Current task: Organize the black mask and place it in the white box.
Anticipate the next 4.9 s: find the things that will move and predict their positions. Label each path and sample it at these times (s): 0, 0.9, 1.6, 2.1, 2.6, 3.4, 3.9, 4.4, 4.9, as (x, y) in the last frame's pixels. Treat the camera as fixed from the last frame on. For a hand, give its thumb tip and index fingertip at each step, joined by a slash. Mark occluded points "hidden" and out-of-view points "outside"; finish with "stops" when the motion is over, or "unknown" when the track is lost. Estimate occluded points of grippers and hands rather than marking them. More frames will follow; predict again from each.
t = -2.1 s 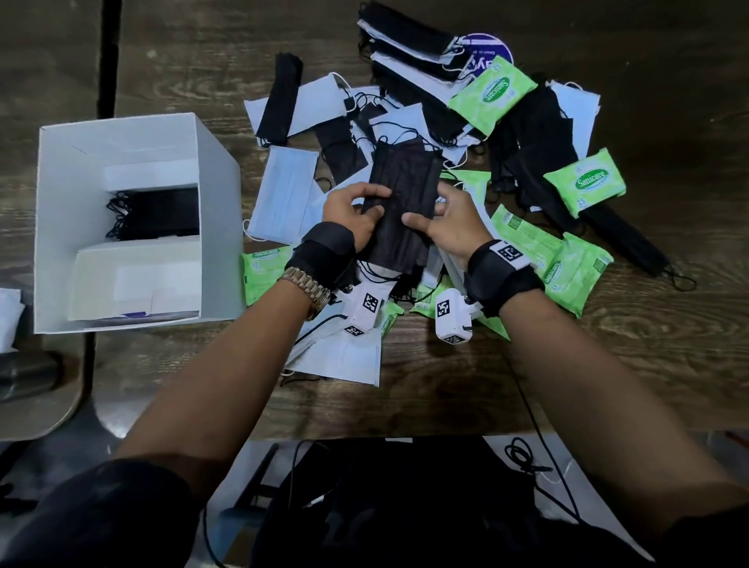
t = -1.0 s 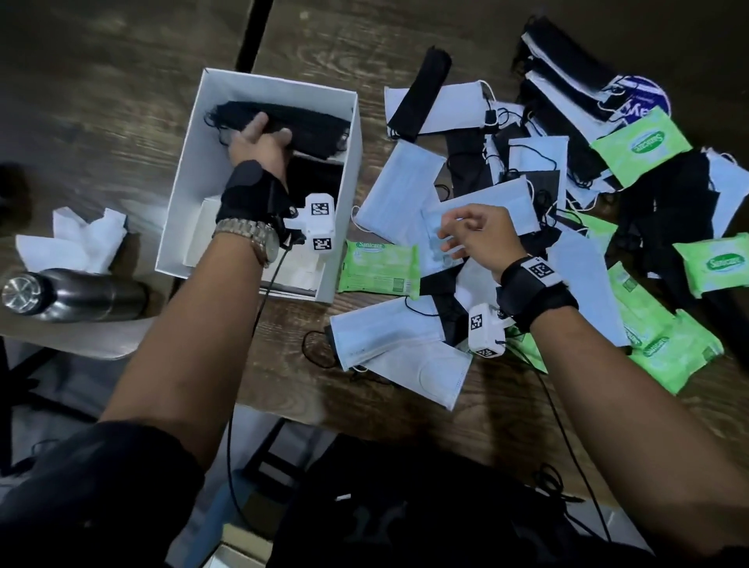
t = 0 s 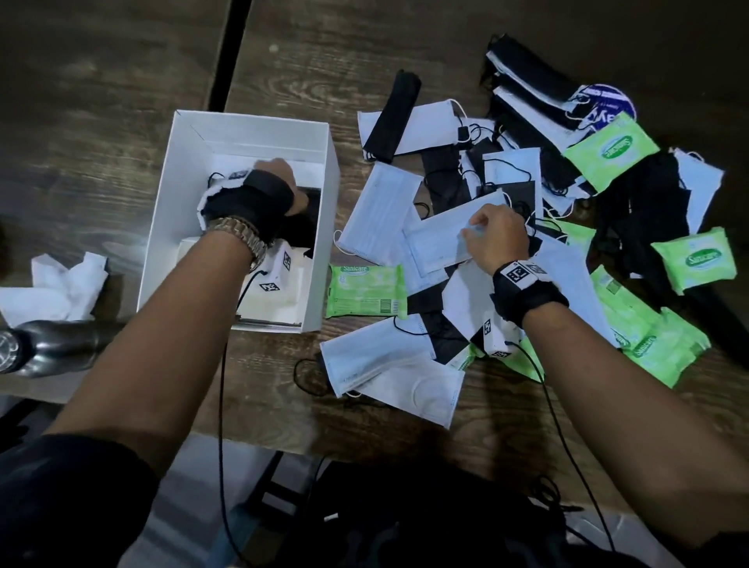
stack of black masks: (287, 213) (268, 216) stops
stack of black masks: hidden (509, 289) (540, 274) (533, 276) (542, 268) (560, 227) (525, 233) (523, 227) (493, 237)
light blue mask: (454, 234) (476, 221) (446, 210) (452, 212) stops
left hand: (307, 201)/(289, 196) (475, 274)/(485, 245) (457, 276)/(462, 219) (510, 288)/(507, 265) (526, 287)/(510, 254) (563, 210)/(548, 204) (525, 209)/(502, 174) (515, 200)/(491, 200) (487, 220)/(482, 219)
right hand: (466, 230)/(472, 228) (520, 267)/(534, 255) (609, 233)/(610, 231) (537, 270)/(582, 254) (558, 249)/(565, 245) (579, 205)/(593, 186) (533, 231)/(540, 224) (535, 211)/(550, 220) (528, 214)/(524, 230)

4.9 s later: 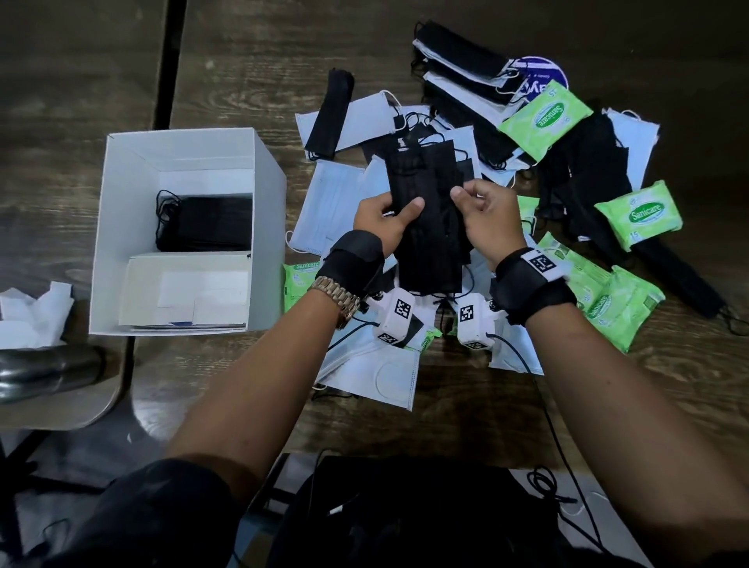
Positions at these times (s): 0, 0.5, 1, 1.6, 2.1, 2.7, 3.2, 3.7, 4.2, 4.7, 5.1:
stack of black masks: (426, 217) (351, 210) (323, 201) (331, 207) (376, 208) (410, 237) (369, 202) (184, 166) (181, 219) (177, 222) (206, 223)
left hand: (416, 201)/(415, 201) (364, 188)/(353, 186) (339, 191)/(332, 185) (318, 184)/(278, 144) (352, 199)/(333, 169) (383, 240)/(371, 213) (339, 195)/(319, 166) (170, 172)/(184, 165) (183, 229)/(179, 227) (187, 230)/(178, 219) (224, 149)/(223, 136)
right hand: (455, 190)/(453, 206) (383, 204)/(385, 211) (353, 212)/(371, 212) (381, 234)/(375, 217) (418, 220)/(420, 210) (428, 246)/(437, 225) (404, 207)/(416, 181) (277, 158)/(258, 166) (236, 218)/(228, 214) (234, 224)/(231, 221) (331, 175)/(330, 169)

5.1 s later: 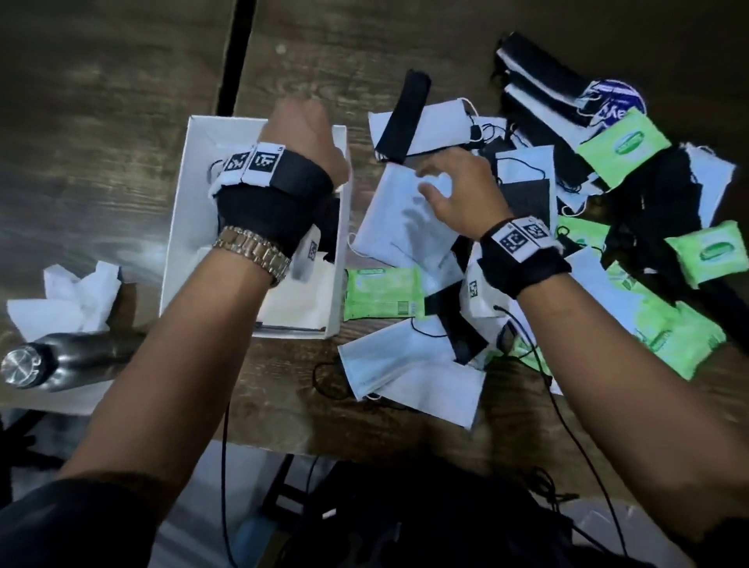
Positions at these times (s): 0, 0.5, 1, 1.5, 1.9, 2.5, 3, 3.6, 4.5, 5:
stack of black masks: (456, 326) (456, 326) (469, 323) (514, 283) (546, 289) (564, 250) (562, 238) (538, 245) (566, 211) (546, 253)
left hand: (327, 147)/(323, 133) (456, 298)/(462, 292) (438, 311)/(457, 296) (485, 276)/(489, 276) (550, 256)/(554, 251) (605, 201)/(604, 176) (523, 213)/(521, 215) (503, 191)/(504, 193) (535, 221)/(553, 219) (527, 248)/(531, 257)
right hand: (424, 185)/(420, 177) (472, 323)/(493, 316) (485, 319)/(503, 320) (570, 259)/(575, 261) (585, 228)/(583, 231) (572, 239)/(576, 238) (628, 211)/(575, 235) (564, 249)/(563, 239) (607, 229)/(577, 236) (606, 230)/(554, 230)

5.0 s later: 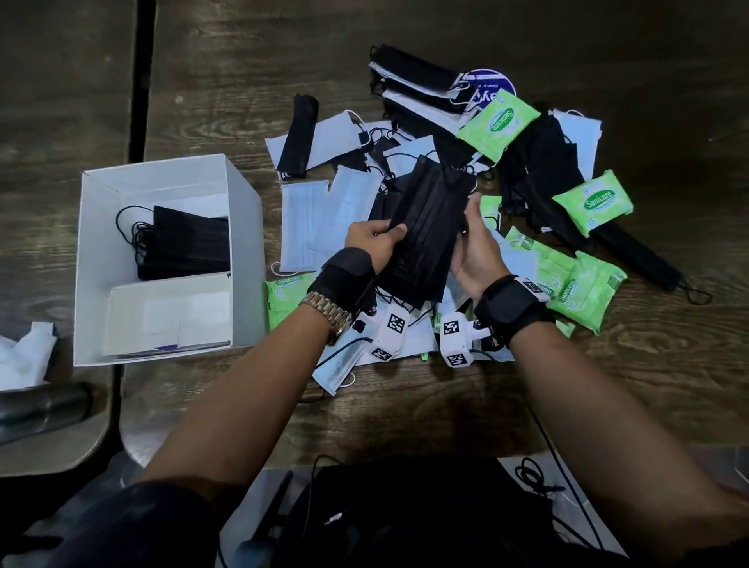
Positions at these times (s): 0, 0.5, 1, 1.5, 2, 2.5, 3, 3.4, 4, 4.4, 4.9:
stack of black masks: (426, 230) (423, 232) (418, 230) (317, 185) (159, 229) (177, 246) (177, 248) (195, 239) stops
left hand: (407, 228)/(409, 235) (406, 248)/(389, 224) (396, 246)/(392, 224) (291, 188)/(296, 176) (170, 250)/(181, 242) (163, 257)/(168, 256) (143, 253)/(149, 244) (179, 183)/(185, 171) (394, 216)/(396, 203) (381, 221)/(368, 200) (386, 180)/(382, 185)
right hand: (466, 198)/(431, 208) (436, 226)/(436, 210) (422, 246)/(419, 226) (344, 199)/(348, 187) (199, 222)/(192, 217) (204, 232)/(196, 224) (188, 245)/(185, 235) (198, 173)/(199, 173) (433, 204)/(438, 195) (420, 203)/(434, 194) (434, 173)/(457, 179)

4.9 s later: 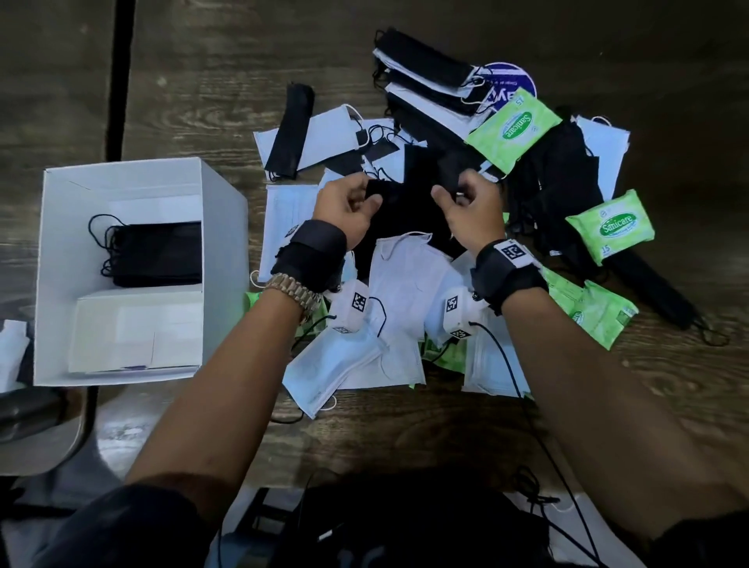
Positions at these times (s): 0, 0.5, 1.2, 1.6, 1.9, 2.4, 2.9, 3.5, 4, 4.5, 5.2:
stack of black masks: (410, 205) (422, 180) (404, 143) (434, 119) (475, 192) (504, 210) (477, 210) (470, 214) (452, 198) (428, 234) (411, 283)
bunch of black masks: (564, 182) (564, 182) (564, 182) (564, 182) (570, 178) (598, 147) (565, 180) (571, 182) (515, 219) (510, 242) (427, 280)
left hand: (379, 196)/(375, 201) (408, 150)/(411, 159) (402, 144)/(395, 127) (437, 130)/(417, 86) (465, 185)/(491, 168) (535, 204)/(529, 184) (471, 190)/(472, 194) (465, 191)/(463, 198) (442, 170)/(461, 192) (428, 205)/(418, 229) (392, 243)/(398, 268)
right hand: (434, 189)/(459, 199) (448, 168)/(434, 155) (483, 191)/(490, 198) (550, 234)/(562, 208) (562, 205)/(562, 216) (538, 152)/(536, 175) (550, 202)/(584, 193) (568, 170)/(576, 187) (515, 214)/(516, 202) (509, 222)/(512, 251) (431, 252)/(448, 264)

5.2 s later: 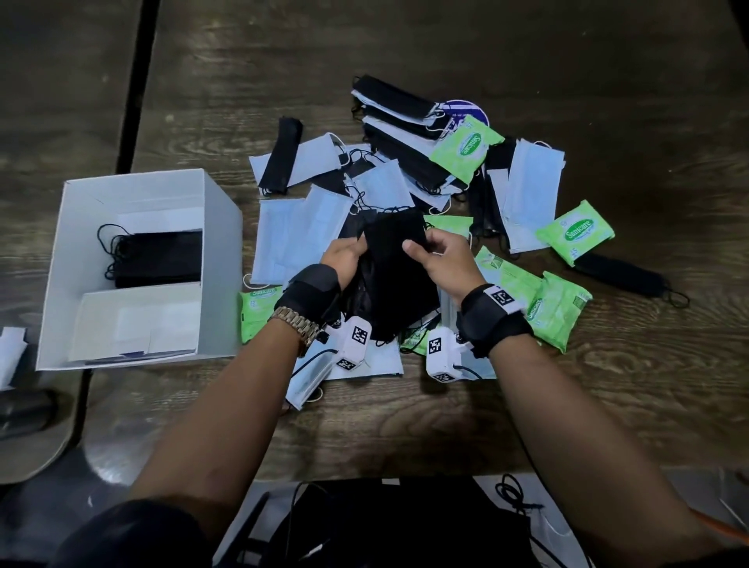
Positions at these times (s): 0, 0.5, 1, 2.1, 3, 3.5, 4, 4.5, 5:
stack of black masks: (389, 275) (371, 271) (357, 258) (115, 254) (134, 252) (137, 255) (153, 254) (153, 254) hidden
left hand: (370, 236)/(375, 256) (370, 243)/(364, 262) (352, 263)/(340, 227) (115, 256)/(113, 253) (141, 269)/(137, 266) (156, 268)/(156, 263) (144, 171)/(150, 178) (378, 211)/(382, 213) (513, 246)/(512, 233)
right hand: (402, 238)/(419, 254) (378, 250)/(390, 258) (365, 266)/(371, 258) (177, 241)/(174, 234) (174, 274)/(168, 274) (181, 266)/(175, 262) (204, 189)/(211, 196) (434, 217)/(434, 211) (603, 272)/(610, 250)

